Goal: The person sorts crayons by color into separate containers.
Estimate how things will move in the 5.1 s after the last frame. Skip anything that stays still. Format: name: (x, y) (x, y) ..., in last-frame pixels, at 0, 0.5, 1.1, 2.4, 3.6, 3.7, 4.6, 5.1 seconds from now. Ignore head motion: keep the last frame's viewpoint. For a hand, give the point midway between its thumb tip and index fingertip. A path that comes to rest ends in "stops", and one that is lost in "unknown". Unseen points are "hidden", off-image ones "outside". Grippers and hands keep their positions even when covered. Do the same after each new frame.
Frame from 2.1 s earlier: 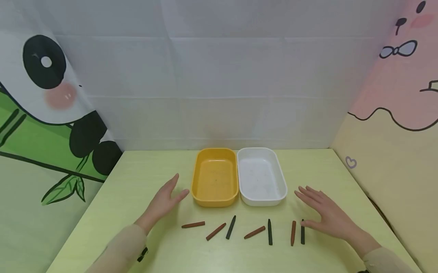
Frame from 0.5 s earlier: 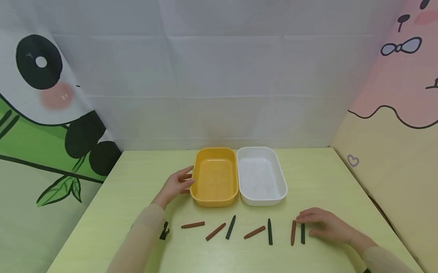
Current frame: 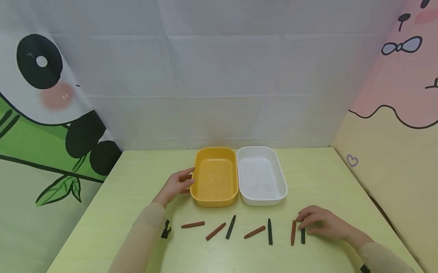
black crayon: (303, 233) (303, 233) (304, 233) (283, 183) (243, 173) (239, 173) (221, 167) (218, 167)
right hand: (297, 230) (295, 230) (297, 230) (277, 183) (237, 173) (234, 173) (215, 167) (212, 166)

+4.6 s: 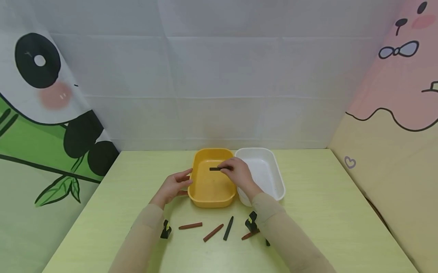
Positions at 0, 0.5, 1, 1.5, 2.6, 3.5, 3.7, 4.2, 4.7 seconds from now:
black crayon: (219, 168) (216, 168) (216, 184) stops
right hand: (214, 168) (210, 167) (210, 167) (212, 171) (250, 201) (260, 229) (260, 231) (260, 234) (260, 235)

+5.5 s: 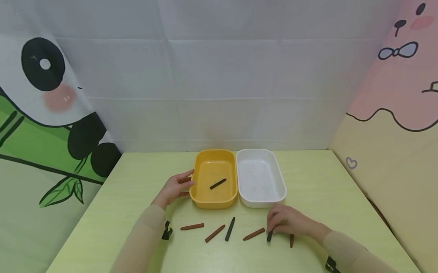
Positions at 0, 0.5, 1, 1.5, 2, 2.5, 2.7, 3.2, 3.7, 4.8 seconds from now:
black crayon: (270, 232) (268, 224) (261, 216) (250, 209) (237, 201) (226, 191) (223, 187) (219, 183) (220, 181) (223, 195)
right hand: (263, 231) (260, 224) (254, 215) (244, 208) (232, 200) (221, 190) (217, 186) (214, 183) stops

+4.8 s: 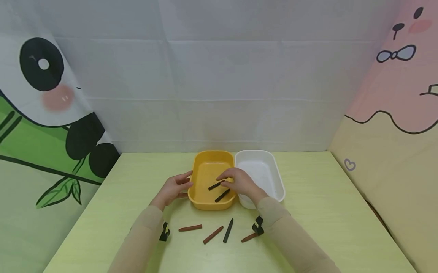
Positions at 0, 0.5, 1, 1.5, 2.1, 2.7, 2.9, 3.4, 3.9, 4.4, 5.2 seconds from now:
black crayon: (229, 231) (229, 231) (229, 231) (229, 231) (229, 231) (229, 231) (229, 231) (229, 232) (230, 232) (227, 232) (219, 216)
right hand: (213, 181) (212, 188) (213, 195) (218, 205) (219, 225) (220, 231) (221, 231) (221, 231) (222, 231) (220, 230) (213, 214)

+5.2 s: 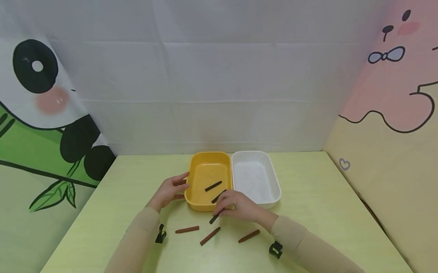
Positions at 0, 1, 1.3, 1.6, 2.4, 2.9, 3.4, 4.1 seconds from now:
black crayon: (216, 216) (213, 186) (215, 182) (215, 180) (216, 193) stops
right hand: (210, 215) (208, 184) (208, 182) (208, 180) (205, 178) (209, 177) (223, 181) (258, 174)

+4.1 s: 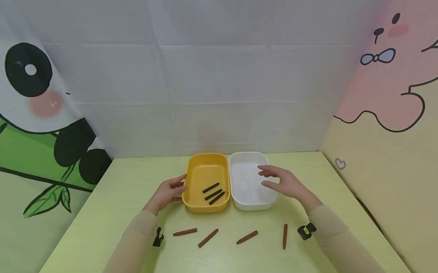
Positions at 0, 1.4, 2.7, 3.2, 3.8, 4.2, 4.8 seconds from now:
left hand: (181, 180) (181, 180) (175, 199) (178, 215) (182, 223) stops
right hand: (255, 174) (267, 173) (265, 176) stops

